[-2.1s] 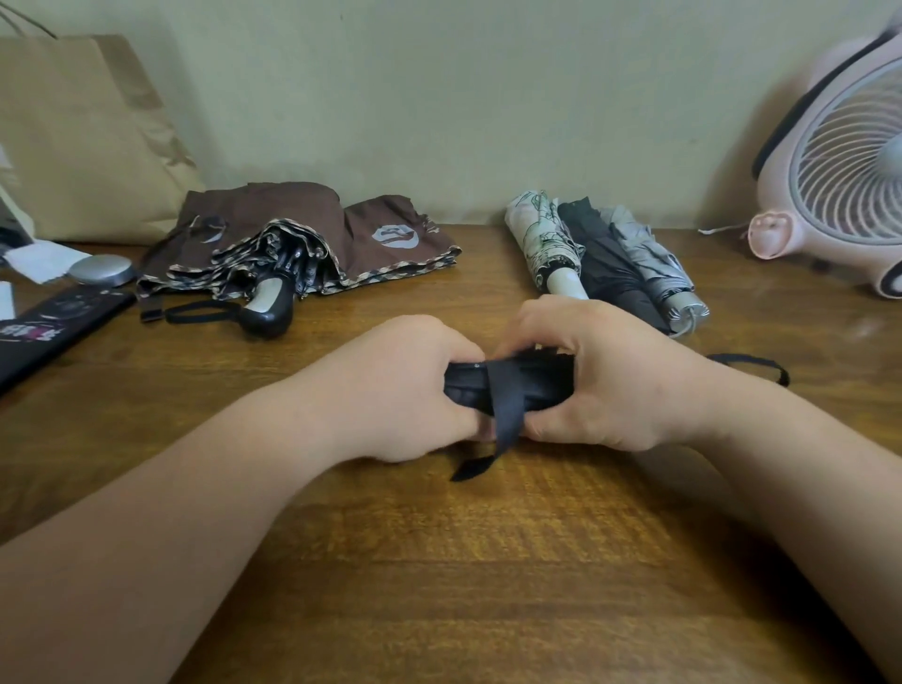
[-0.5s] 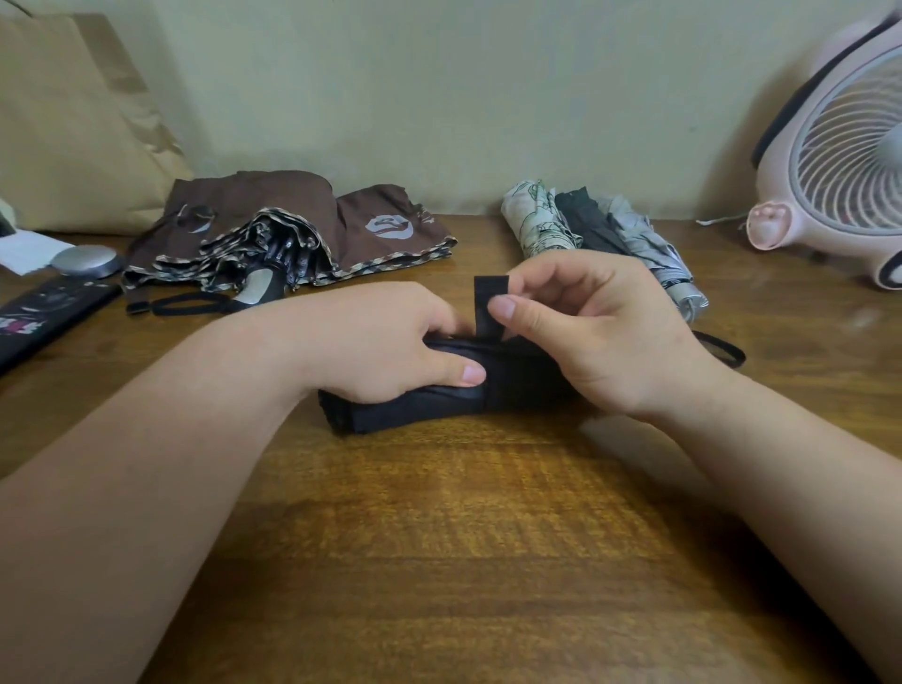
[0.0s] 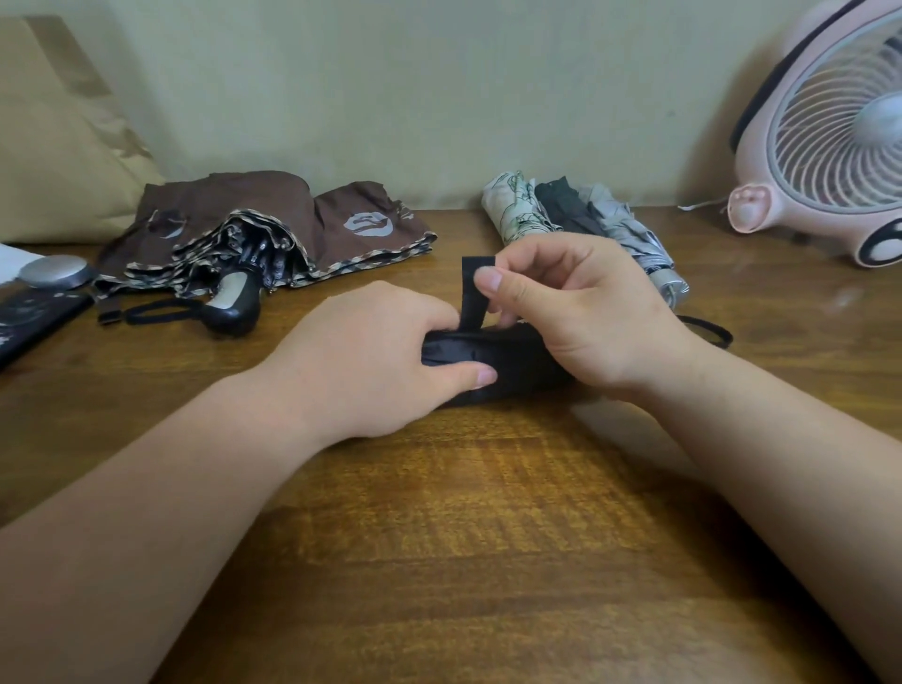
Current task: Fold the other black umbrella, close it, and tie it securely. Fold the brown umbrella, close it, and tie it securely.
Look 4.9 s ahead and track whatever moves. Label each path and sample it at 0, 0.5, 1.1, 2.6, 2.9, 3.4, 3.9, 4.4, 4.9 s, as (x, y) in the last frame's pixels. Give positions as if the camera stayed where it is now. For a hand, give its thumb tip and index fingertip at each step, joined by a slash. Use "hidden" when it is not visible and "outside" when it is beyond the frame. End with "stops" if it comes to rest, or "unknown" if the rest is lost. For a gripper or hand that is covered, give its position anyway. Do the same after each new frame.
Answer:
black folding umbrella: (505, 364) (495, 364) (498, 364) (488, 351) (483, 349) (382, 249) (431, 204) (455, 240) (440, 223)
left hand: (498, 361)/(440, 367) (486, 349)/(481, 324) (478, 353)/(482, 323) (476, 347)/(470, 318) (468, 333)/(467, 306) (424, 212)/(467, 260) (400, 210)/(417, 239) (276, 247)/(246, 298) (267, 277)/(217, 275)
right hand: (483, 277)/(489, 296) (489, 278)/(486, 287) (492, 313)/(485, 314) (547, 326)/(531, 282) (520, 377)/(521, 311) (425, 234)/(369, 339) (434, 276)/(449, 321) (488, 294)/(494, 246) (462, 318)/(456, 253)

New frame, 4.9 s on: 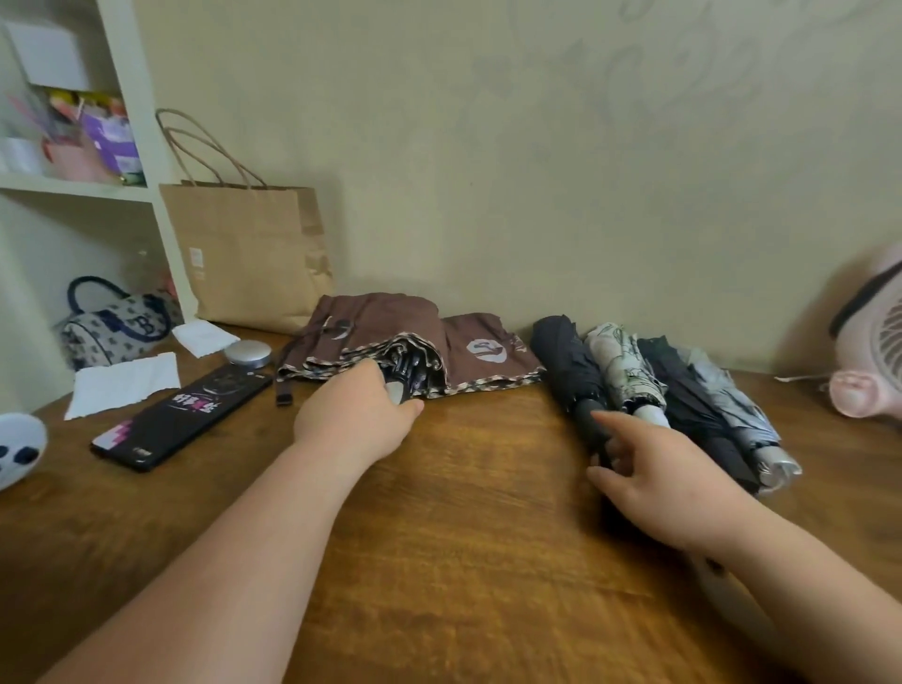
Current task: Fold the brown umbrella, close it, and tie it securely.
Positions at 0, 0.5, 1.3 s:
brown umbrella with plaid trim: (395, 347) (418, 370) (615, 305)
left hand: (422, 394)/(380, 384) (502, 396)/(497, 410) (551, 343)/(570, 366)
right hand: (584, 462)/(580, 402) (586, 456)/(583, 460) (634, 424)/(639, 431)

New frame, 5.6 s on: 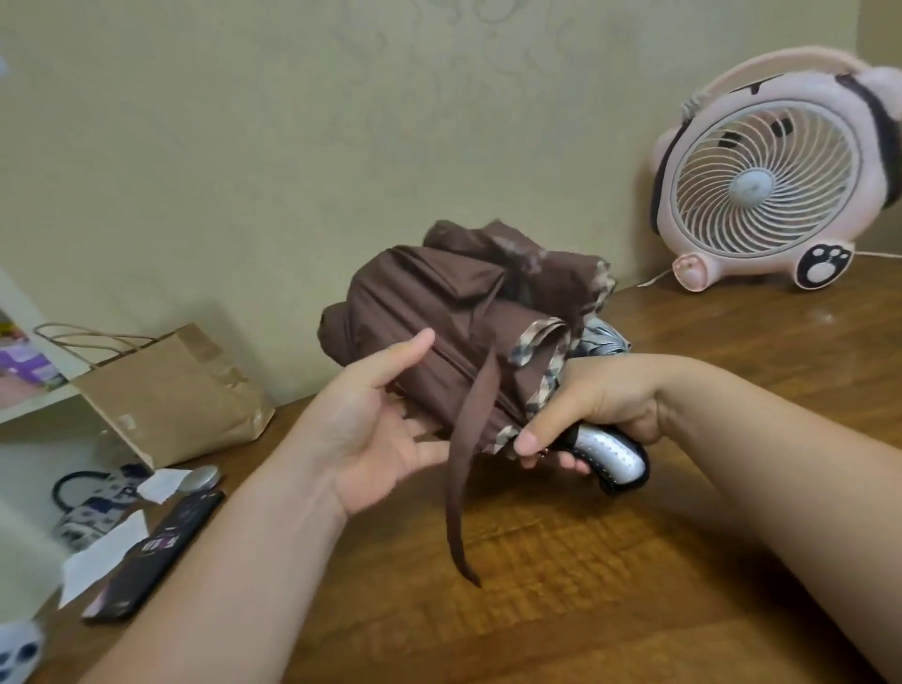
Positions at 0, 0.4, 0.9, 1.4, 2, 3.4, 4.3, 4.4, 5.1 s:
brown umbrella with plaid trim: (472, 346) (459, 348) (420, 360) (436, 446) (418, 490) (412, 492) (432, 503) (430, 502) (399, 515)
left hand: (446, 343)/(452, 347) (447, 372)/(424, 383) unknown
right hand: (525, 467)/(532, 465) (526, 457)/(542, 451) (529, 374)/(532, 359) (527, 427)/(492, 402) (497, 447)/(460, 414) (431, 400)/(442, 366) (395, 430)/(388, 396) (401, 486)/(389, 438) (483, 532)/(476, 479)

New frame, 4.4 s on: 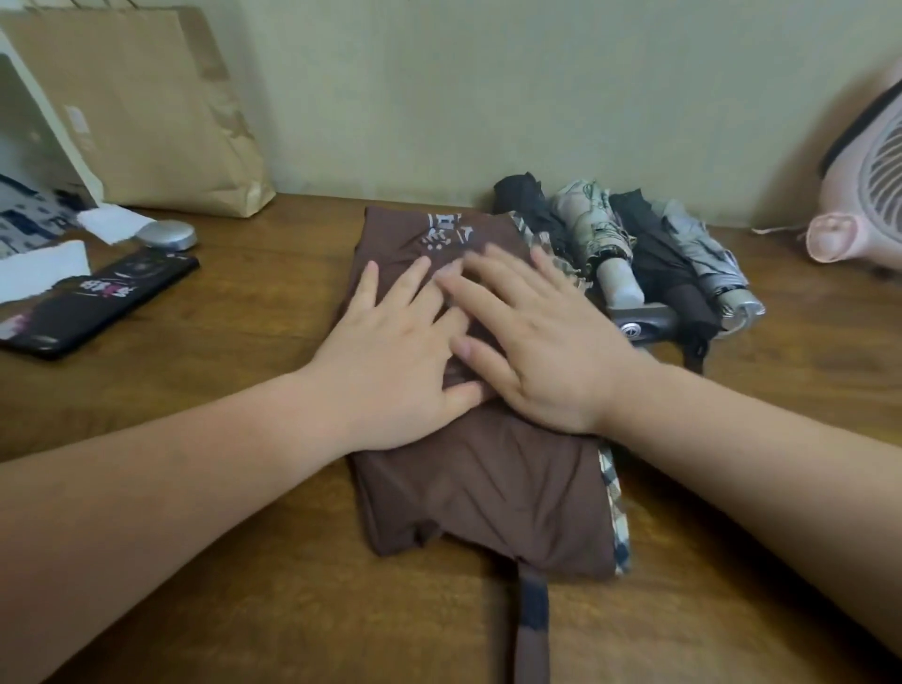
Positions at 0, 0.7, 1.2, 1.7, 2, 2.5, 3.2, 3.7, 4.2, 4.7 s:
left hand: (495, 381)/(469, 287) (398, 490)/(367, 433) (404, 504)/(401, 441) (465, 530)/(453, 496) (465, 588)/(481, 586) (523, 527)/(477, 527) (495, 526)/(504, 413) (447, 571)/(454, 551) (388, 628)/(425, 560) (404, 566)/(398, 512)
right hand: (462, 335)/(453, 273) (584, 427)/(591, 363) (662, 510)/(651, 417) (641, 518)/(623, 501) (664, 520)/(645, 520) (639, 567)/(668, 588) (519, 509)/(489, 401) (571, 499)/(513, 436) (611, 599)/(517, 480) (603, 539)/(545, 457)

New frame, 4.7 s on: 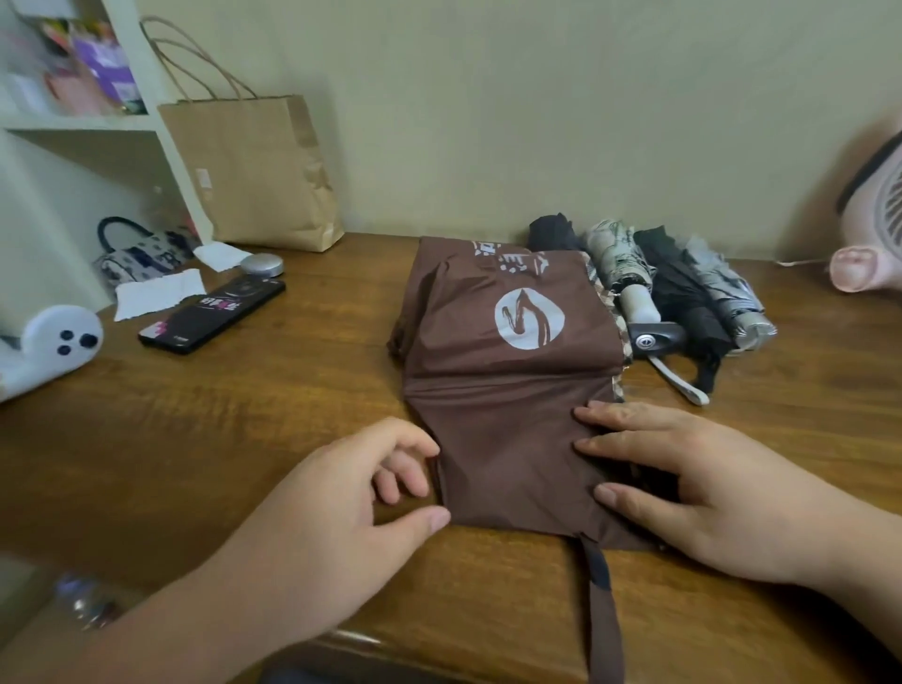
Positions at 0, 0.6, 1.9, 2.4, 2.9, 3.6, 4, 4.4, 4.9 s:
brown umbrella with plaid trim: (514, 361) (521, 360) (521, 366) (531, 365) (538, 362) (530, 367) (527, 369) (519, 365) (520, 354)
left hand: (447, 504)/(444, 460) (491, 481)/(473, 396) (483, 593)/(529, 501) (442, 295)/(429, 275) (482, 328)/(473, 273) (470, 516)/(471, 505) (507, 452)/(470, 423) (544, 511)/(545, 418) (567, 498)/(597, 394)
right hand: (605, 492)/(564, 438) (606, 491)/(563, 438) (689, 581)/(629, 558) (663, 294)/(656, 265) (631, 297)/(621, 269) (664, 425)/(611, 433) (596, 399)/(600, 388) (587, 370)/(591, 339) (598, 356)/(627, 364)

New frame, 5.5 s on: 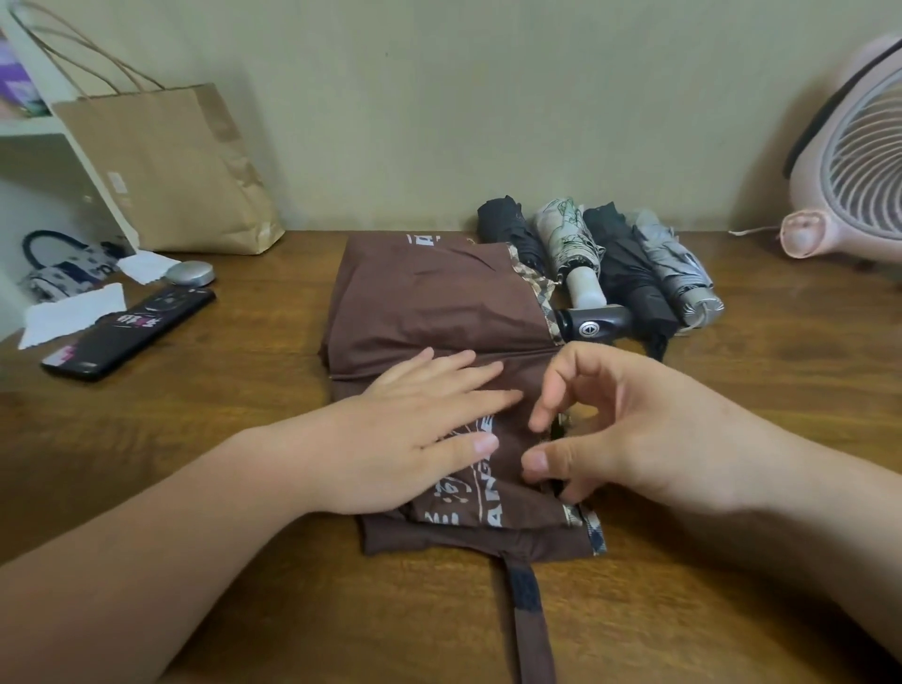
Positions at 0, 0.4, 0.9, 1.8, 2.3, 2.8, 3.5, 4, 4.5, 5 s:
brown umbrella with plaid trim: (448, 353) (447, 353) (437, 354) (437, 355) (434, 352) (420, 366) (438, 363) (434, 368) (439, 369) (441, 362)
left hand: (495, 432)/(530, 390) (515, 411)/(518, 405) (461, 493)/(521, 407) (409, 546)/(545, 432) unknown
right hand: (527, 468)/(551, 415) (543, 517)/(570, 478) (563, 518)/(555, 493) (559, 515)/(517, 503) (415, 379)/(452, 343) (429, 409)/(439, 342) (423, 415)/(441, 338) (422, 423)/(438, 335) (435, 425)/(444, 336) (443, 422)/(446, 337)

